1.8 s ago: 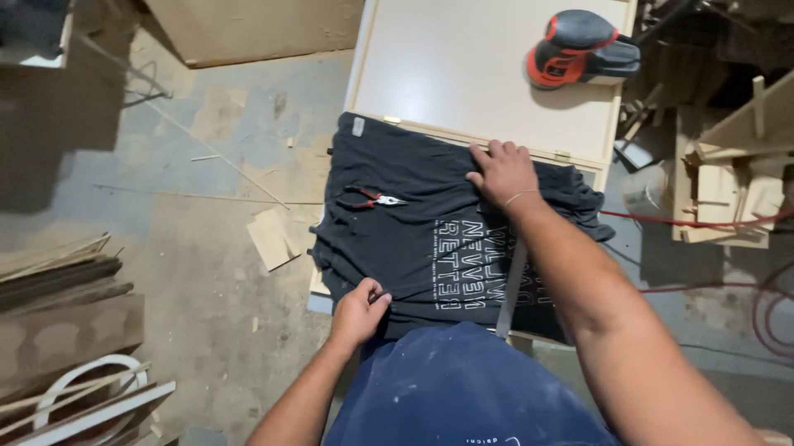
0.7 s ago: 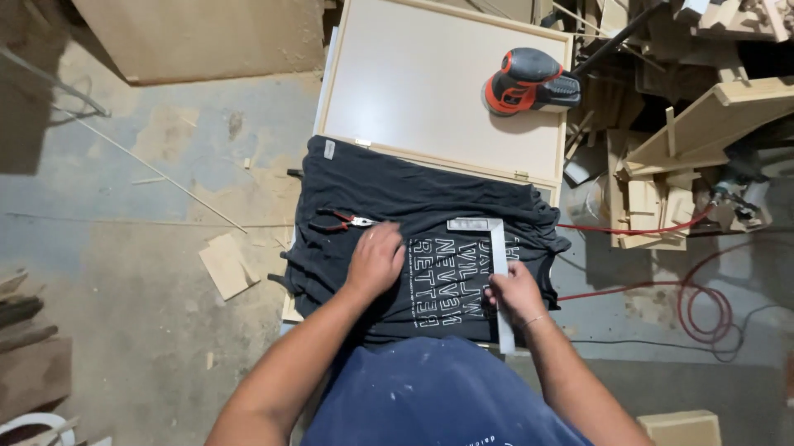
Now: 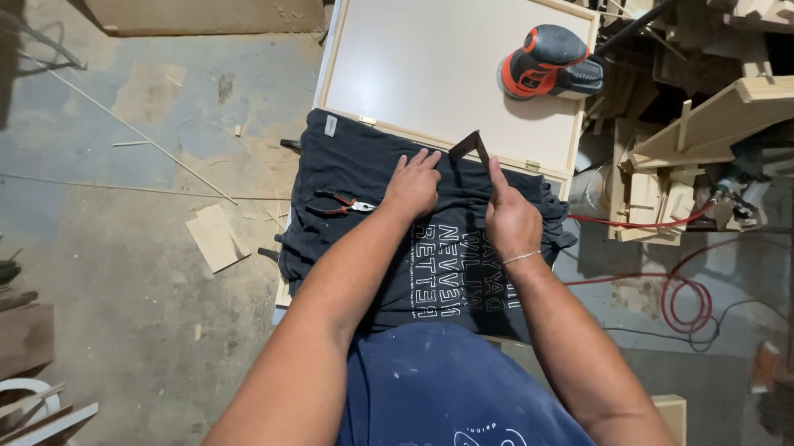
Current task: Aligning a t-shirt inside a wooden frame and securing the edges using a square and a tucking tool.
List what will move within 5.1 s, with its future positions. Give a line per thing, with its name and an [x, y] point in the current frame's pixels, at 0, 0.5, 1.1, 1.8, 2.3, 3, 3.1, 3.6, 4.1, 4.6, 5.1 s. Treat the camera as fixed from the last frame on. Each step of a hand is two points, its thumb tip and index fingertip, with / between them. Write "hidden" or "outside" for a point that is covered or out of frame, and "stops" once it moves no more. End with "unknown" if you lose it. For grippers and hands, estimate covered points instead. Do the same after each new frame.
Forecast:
metal try square: [483, 152] [482, 152] [475, 150] [475, 141] [493, 141] [488, 258] [488, 259] [484, 262] [491, 271] [492, 272] [506, 254]
red-handled needle-nose pliers: [349, 204] [349, 204] [349, 204] [349, 204] [349, 204] [349, 204] [349, 204] [349, 204] [361, 205] [376, 225] [379, 234]
left hand: [434, 193]/[437, 181] [434, 196]/[437, 181] [433, 193]/[438, 181] [434, 195]/[437, 180] [433, 194]/[436, 179] [431, 194]/[434, 179] [430, 199]/[434, 184] [367, 247]/[362, 240] [348, 203]/[346, 198] [375, 253]/[370, 235] [395, 263]/[383, 254]
right hand: [496, 198]/[492, 157] [496, 198]/[490, 158] [493, 195]/[485, 155] [494, 191]/[486, 148] [508, 189]/[504, 145] [490, 289]/[495, 260] [488, 288]/[495, 259] [478, 290]/[482, 267] [437, 328]/[429, 310] [487, 311]/[502, 283] [512, 296]/[501, 276]

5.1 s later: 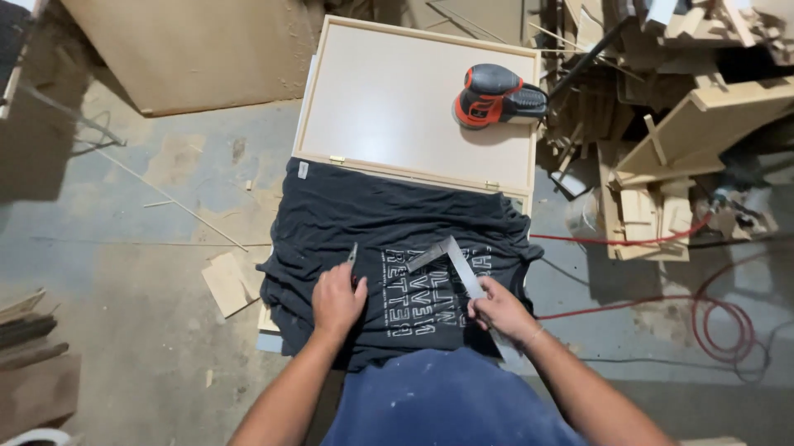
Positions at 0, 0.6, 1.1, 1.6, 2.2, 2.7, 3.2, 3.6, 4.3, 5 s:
black printed t-shirt: [397, 263] [397, 263] [397, 263] [387, 273] [387, 277] [381, 276] [387, 270] [391, 278] stops
metal try square: [462, 265] [462, 207] [502, 198] [513, 270] [476, 320] [433, 301] [400, 232] [394, 230] [395, 236] [396, 238]
red-handled needle-nose pliers: [352, 259] [339, 269] stops
left hand: [363, 283]/[351, 274] [464, 247]/[446, 246] [467, 251]/[448, 223] [340, 199]/[331, 182] [291, 241]/[285, 223] [282, 224]/[280, 199] [322, 224]/[339, 212] [335, 232]/[352, 220] stops
right hand: [475, 308]/[465, 289] [491, 218]/[475, 207] [504, 239]/[490, 225] [502, 301]/[501, 287] [450, 346]/[453, 335] [406, 332]/[409, 322] [366, 252]/[385, 245] [357, 252]/[396, 243] [356, 260]/[394, 250] [356, 261]/[393, 252]

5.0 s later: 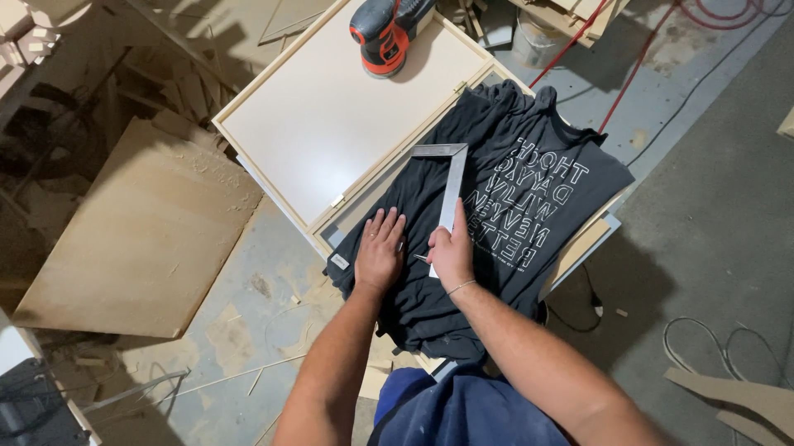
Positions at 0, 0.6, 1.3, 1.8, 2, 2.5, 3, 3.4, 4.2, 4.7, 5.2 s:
black printed t-shirt: [479, 217] [479, 217] [479, 217] [479, 217] [479, 217] [454, 228] [444, 231] stops
metal try square: [453, 181] [453, 181] [447, 182] [456, 184] [464, 183] [512, 197] [509, 205] stops
red-handled needle-nose pliers: [423, 259] [423, 259] [423, 259] [423, 259] [423, 259] [423, 259] [438, 263] [455, 256] [482, 307] [488, 311] [490, 314]
silver strip of brad nails: hidden hidden hidden hidden hidden hidden [418, 308] [416, 304] [439, 308] [445, 307] [451, 308]
left hand: [402, 240]/[404, 216] [403, 241]/[404, 217] [403, 241]/[403, 217] [403, 241]/[404, 217] [402, 240]/[403, 217] [385, 225]/[382, 207] [416, 306]/[428, 294] [417, 308]/[422, 298] [440, 314]/[445, 306] [448, 315]/[452, 307] [455, 313]/[462, 307]
right hand: [443, 234]/[459, 198] [444, 234]/[461, 198] [444, 234]/[457, 199] [448, 236]/[464, 200] [453, 234]/[470, 199] [517, 241]/[525, 215] [457, 296]/[450, 264] [466, 290]/[465, 274] [489, 331]/[473, 302] [491, 337]/[482, 318] [480, 341]/[490, 340]

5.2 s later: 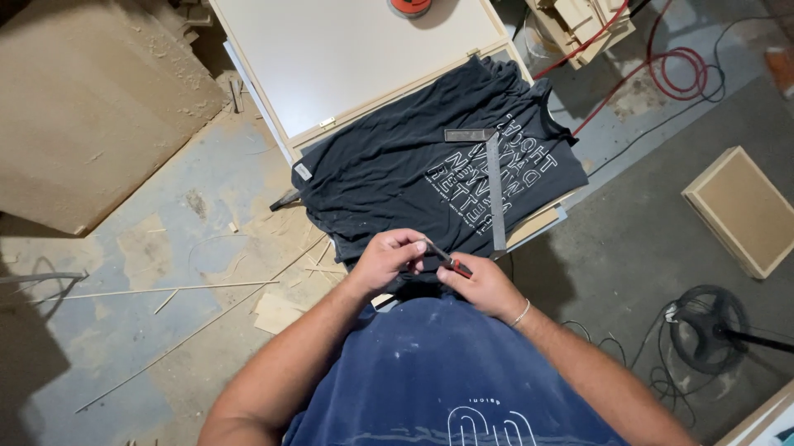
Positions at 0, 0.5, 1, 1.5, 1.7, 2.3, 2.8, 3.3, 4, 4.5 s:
red-handled needle-nose pliers: [448, 260] [454, 248] [450, 248] [454, 252] [454, 252] [454, 264] [459, 249] [451, 249] [438, 240] [434, 235]
silver strip of brad nails: [422, 242] [424, 240] [420, 240] [424, 242] [424, 241] [424, 246] [402, 230] hidden hidden hidden
left hand: [425, 246]/[431, 243] [425, 242]/[427, 244] [422, 245]/[426, 245] [424, 246]/[430, 246] [425, 246]/[430, 245] [427, 250]/[433, 249] [409, 232]/[406, 229] [423, 231]/[429, 227] stops
right hand: [439, 275]/[446, 277] [462, 262]/[452, 239] [460, 264]/[451, 244] [460, 269]/[451, 247] [458, 269]/[449, 247] [443, 285]/[447, 288] [454, 263]/[457, 263] [451, 263]/[449, 257] [431, 258]/[424, 250] [425, 250]/[416, 231]

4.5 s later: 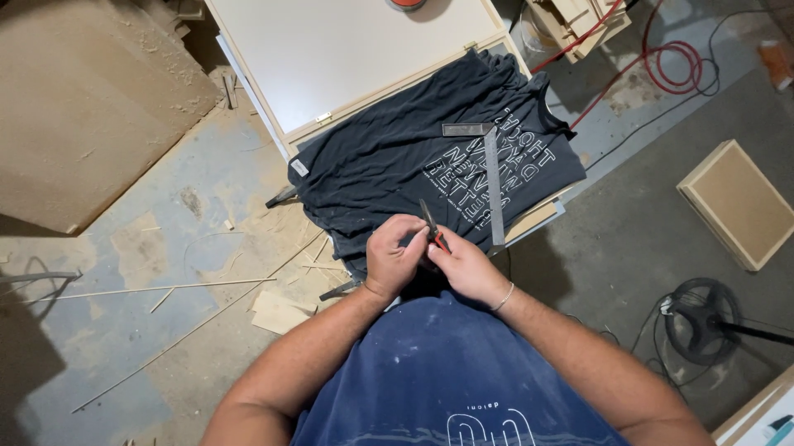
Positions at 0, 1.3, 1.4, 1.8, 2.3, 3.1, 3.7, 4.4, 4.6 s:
black printed t-shirt: [434, 164] [434, 164] [434, 164] [434, 164] [434, 164] [434, 164] [434, 164] [438, 188] [434, 189]
metal try square: [493, 161] [493, 161] [493, 161] [493, 161] [493, 161] [501, 161] [578, 100] [669, 98] [660, 83]
red-handled needle-nose pliers: [434, 230] [413, 222] [412, 220] [409, 220] [424, 207] stops
left hand: [427, 228]/[427, 226] [406, 223]/[409, 225] [405, 221]/[408, 223] [404, 219]/[407, 224] [441, 294]/[442, 300] [466, 294]/[474, 295] [518, 185]/[518, 186] [525, 89]/[520, 80] [523, 90]/[519, 75]
right hand: [426, 246]/[416, 226] [410, 233]/[418, 241] [409, 232]/[417, 244] [408, 226]/[412, 241] [453, 218]/[447, 206] [499, 195]/[509, 188] [587, 140]/[574, 143] [688, 132]/[669, 136] [682, 119]/[662, 124]

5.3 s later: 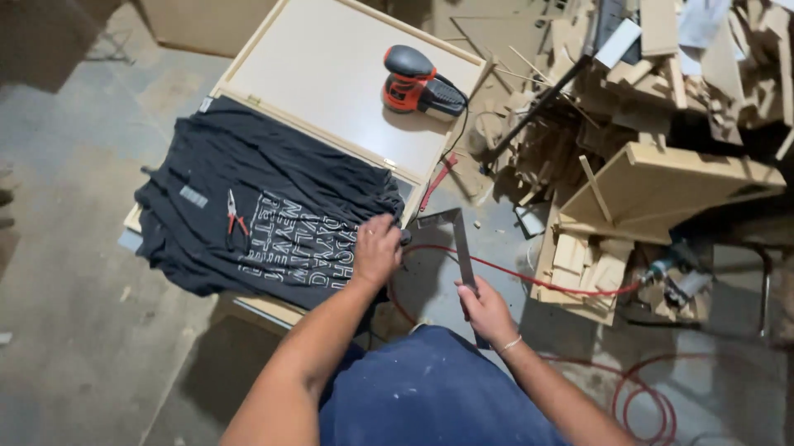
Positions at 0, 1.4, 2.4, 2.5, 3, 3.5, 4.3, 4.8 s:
metal try square: [463, 248] [417, 209] [430, 225] [438, 217] [447, 211] [452, 213] [445, 206] [408, 206]
left hand: [397, 245]/[394, 240] [378, 262]/[373, 261] [377, 188]/[378, 186] [395, 207]/[393, 204] [386, 180]/[385, 181] [387, 177]/[386, 173] [383, 168]/[381, 171] [378, 174]/[377, 177]
right hand: [462, 288]/[456, 285] [433, 246]/[439, 240] [454, 260]/[451, 253] [459, 253]/[455, 246] [461, 248]/[455, 238] [467, 251]/[462, 254] [462, 240]/[457, 236] [457, 227]/[439, 209]

